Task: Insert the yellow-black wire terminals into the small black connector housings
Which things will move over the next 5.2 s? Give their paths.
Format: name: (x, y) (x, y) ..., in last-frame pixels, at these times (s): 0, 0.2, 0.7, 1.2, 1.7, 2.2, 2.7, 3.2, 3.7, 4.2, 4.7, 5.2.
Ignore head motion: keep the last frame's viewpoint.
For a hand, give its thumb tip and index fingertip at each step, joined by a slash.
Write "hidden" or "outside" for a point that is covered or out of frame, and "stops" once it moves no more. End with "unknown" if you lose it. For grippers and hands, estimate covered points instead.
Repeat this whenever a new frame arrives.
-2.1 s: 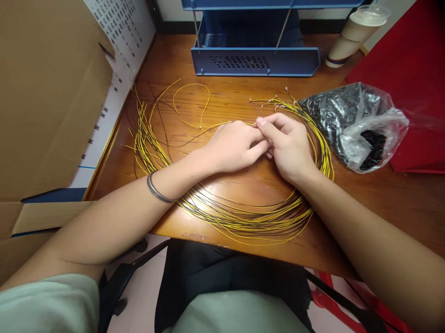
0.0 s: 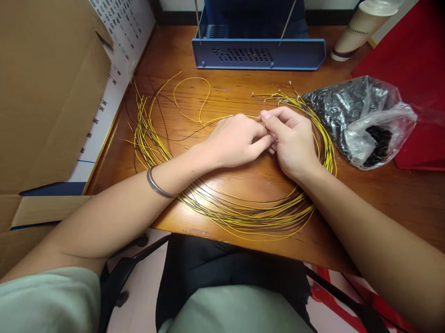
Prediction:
yellow and black wire pair: (207, 122) (207, 122) (207, 122) (208, 122) (206, 123) (210, 112) (210, 112) (209, 119) (207, 119) stops
left hand: (271, 137)/(259, 149) (271, 138)/(260, 149) (270, 136)/(260, 149) (273, 136)/(261, 150) (269, 135)/(257, 149) (266, 128)/(256, 146) (270, 129)/(258, 147) (268, 129)/(259, 147) (266, 130)/(259, 147) (269, 131)/(260, 148) (271, 134)/(261, 148) (271, 135)/(261, 148)
right hand: (258, 108)/(262, 124) (258, 109)/(262, 124) (258, 109)/(263, 125) (260, 109)/(262, 123) (259, 109)/(268, 123) (265, 106)/(272, 115) (268, 106)/(279, 105) (266, 107)/(280, 112) (262, 108)/(278, 115) (265, 105)/(280, 113) (263, 109)/(277, 116) (262, 110)/(276, 115)

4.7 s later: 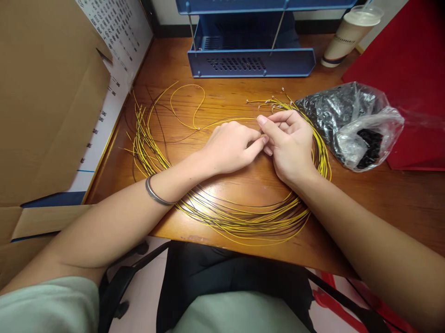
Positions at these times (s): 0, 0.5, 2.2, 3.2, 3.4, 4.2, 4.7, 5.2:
right hand: (256, 116)/(271, 122) (255, 117)/(270, 122) (254, 119)/(267, 122) (251, 121)/(263, 125) (250, 121)/(262, 126) (253, 119)/(263, 127) (257, 116)/(268, 123) (255, 117)/(270, 121)

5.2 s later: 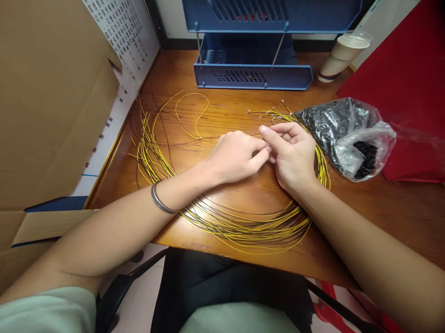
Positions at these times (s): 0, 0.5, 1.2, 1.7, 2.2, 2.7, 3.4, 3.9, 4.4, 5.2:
left hand: (267, 150)/(263, 162) (267, 150)/(260, 163) (268, 151)/(258, 165) (269, 153)/(257, 167) (269, 154)/(255, 169) (273, 154)/(259, 171) (274, 150)/(270, 168) stops
right hand: (259, 128)/(272, 132) (257, 128)/(271, 133) (260, 126)/(273, 131) (261, 124)/(273, 130) (262, 124)/(273, 130) (263, 124)/(274, 129) (264, 124)/(278, 130) (263, 126)/(268, 129) (270, 129)/(271, 127) (268, 134)/(273, 133)

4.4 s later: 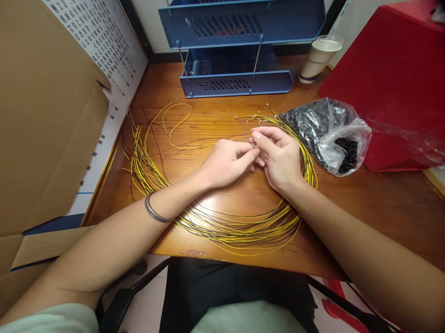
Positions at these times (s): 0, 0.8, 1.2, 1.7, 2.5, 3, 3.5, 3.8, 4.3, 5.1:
small black connector housing: hidden (256, 150) (254, 146) (256, 146) (262, 137) (258, 139) stops
left hand: (259, 151)/(258, 169) (259, 155)/(257, 169) (256, 154)/(251, 169) (256, 152)/(248, 165) (265, 154)/(246, 165) (262, 147)/(253, 161) (269, 140)/(258, 157) (271, 144)/(259, 161) (268, 141)/(254, 153) (273, 150)/(255, 161)
right hand: (253, 135)/(254, 132) (251, 141)/(256, 138) (252, 139)/(259, 139) (249, 131)/(266, 142) (259, 121)/(267, 143) (254, 129)/(268, 149) (251, 126)/(263, 150) (255, 124)/(268, 148) (253, 130)/(264, 149) (255, 132)/(266, 149)

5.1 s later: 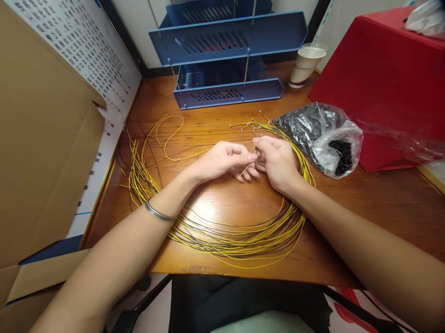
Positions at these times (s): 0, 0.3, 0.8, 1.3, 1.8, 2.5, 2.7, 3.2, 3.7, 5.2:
small black connector housing: (255, 150) hidden hidden hidden hidden (242, 157) (241, 161) (243, 155) hidden hidden
left hand: (268, 159)/(252, 170) (267, 156)/(252, 166) (268, 156)/(250, 168) (267, 152)/(250, 165) (266, 142)/(251, 164) (252, 146)/(243, 167) (257, 145)/(239, 170) (251, 143)/(242, 168) (250, 138)/(239, 163) (245, 146)/(239, 162)
right hand: (250, 141)/(262, 157) (245, 143)/(260, 159) (248, 140)/(259, 159) (250, 134)/(260, 156) (248, 133)/(259, 158) (236, 162)/(239, 180) (234, 165)/(239, 183) (236, 158)/(243, 178) (237, 151)/(237, 174) (235, 154)/(238, 176)

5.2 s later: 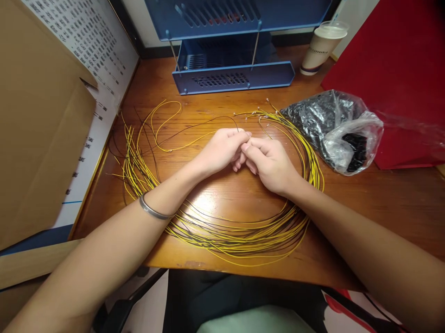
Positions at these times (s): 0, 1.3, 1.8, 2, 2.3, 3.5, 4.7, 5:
right hand: (238, 144)/(241, 168) (238, 147)/(242, 167) (238, 149)/(244, 168) (239, 149)/(250, 169) (239, 148)/(248, 169) stops

